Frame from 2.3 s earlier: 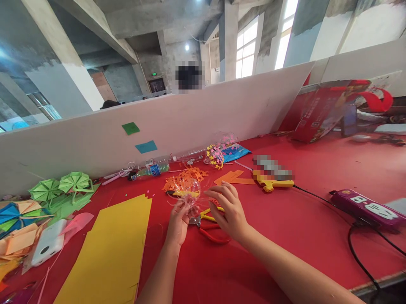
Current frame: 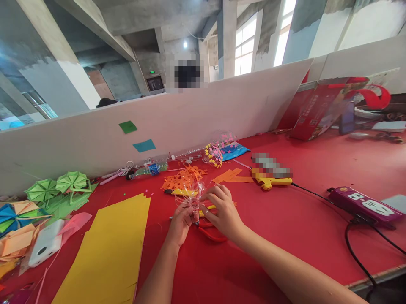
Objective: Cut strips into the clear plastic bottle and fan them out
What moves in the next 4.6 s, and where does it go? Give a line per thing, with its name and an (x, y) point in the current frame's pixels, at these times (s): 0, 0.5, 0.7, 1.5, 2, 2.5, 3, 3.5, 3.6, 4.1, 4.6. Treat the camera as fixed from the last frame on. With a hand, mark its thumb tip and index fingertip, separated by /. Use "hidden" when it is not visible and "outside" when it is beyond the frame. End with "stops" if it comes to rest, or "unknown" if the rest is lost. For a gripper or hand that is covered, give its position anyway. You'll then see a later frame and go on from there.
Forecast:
right hand: (201, 204)/(199, 203) (200, 208)/(197, 212) (198, 210)/(197, 215) (198, 209)/(197, 209) (202, 202)/(201, 204) (202, 203)/(200, 203) (199, 206)/(200, 211) (201, 210)/(198, 214) (201, 210)/(198, 215) (198, 210)/(199, 218) (199, 207)/(197, 210)

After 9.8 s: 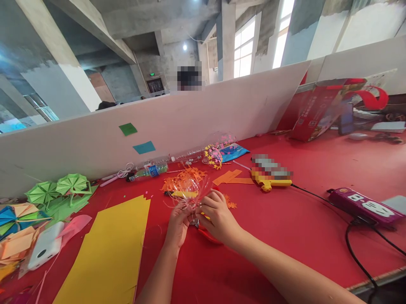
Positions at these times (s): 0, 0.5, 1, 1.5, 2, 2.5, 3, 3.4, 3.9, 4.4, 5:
right hand: (196, 211)/(197, 218) (198, 209)/(197, 212) (201, 208)/(198, 208) (203, 204)/(199, 204) (198, 209)/(197, 212) (200, 206)/(196, 208) (198, 208)/(200, 215) (199, 206)/(199, 210) (209, 202)/(202, 202) (210, 203)/(201, 206) (204, 208)/(200, 210)

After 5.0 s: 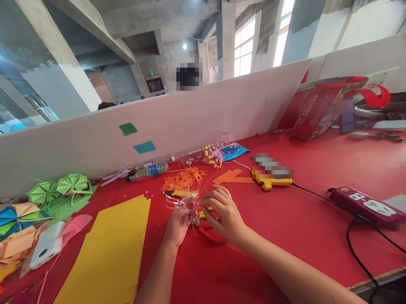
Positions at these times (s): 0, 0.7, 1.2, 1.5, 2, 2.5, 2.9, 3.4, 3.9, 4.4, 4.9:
clear plastic bottle top cut into strips: (190, 206) (184, 207) (184, 208) (185, 208) (182, 207) (179, 209) (178, 210) (176, 211) (173, 208) stops
left hand: (190, 209)/(191, 203) (183, 203)/(185, 199) (184, 202)/(185, 200) (185, 201)/(186, 200) (180, 197)/(184, 202) (179, 197)/(183, 204) (177, 197)/(180, 204) (177, 197)/(179, 202) (172, 197)/(174, 203) stops
right hand: (204, 207)/(200, 210) (206, 210)/(201, 215) (205, 193)/(201, 198) (208, 193)/(202, 196) (202, 194)/(198, 201) (190, 199)/(188, 203) (186, 214)/(188, 217) (183, 213)/(185, 217) (185, 217)/(190, 226) (180, 217)/(183, 224) (191, 200)/(189, 204)

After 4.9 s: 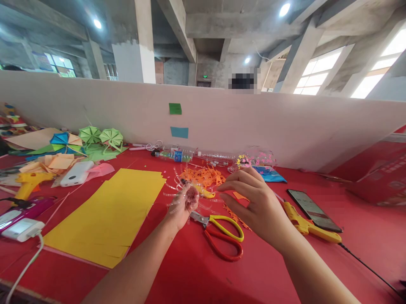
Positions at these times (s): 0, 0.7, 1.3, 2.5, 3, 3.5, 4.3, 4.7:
clear plastic bottle top cut into strips: (190, 195) (190, 196) (191, 195) (195, 192) (201, 194) (200, 192) (199, 191) (197, 190)
left hand: (192, 183)/(194, 193) (192, 183)/(193, 191) (193, 186)/(193, 187) (195, 190)/(193, 186) (209, 200)/(201, 189) (208, 198)/(204, 187) (207, 195)/(202, 186) (207, 197)/(200, 185)
right hand: (223, 191)/(218, 194) (202, 203)/(199, 205) (208, 197)/(205, 205) (207, 190)/(208, 195) (212, 191)/(211, 196) (213, 199)/(211, 204) (210, 195)/(208, 200) (233, 181)/(224, 182)

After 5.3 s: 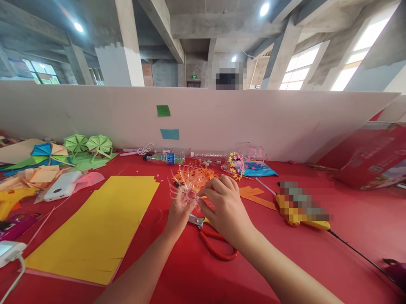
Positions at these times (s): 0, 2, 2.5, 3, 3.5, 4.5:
right hand: (199, 196)/(198, 201) (217, 185)/(214, 194) (203, 194)/(202, 200) (200, 197)/(202, 203) (202, 199)/(199, 207) (194, 207)/(193, 218)

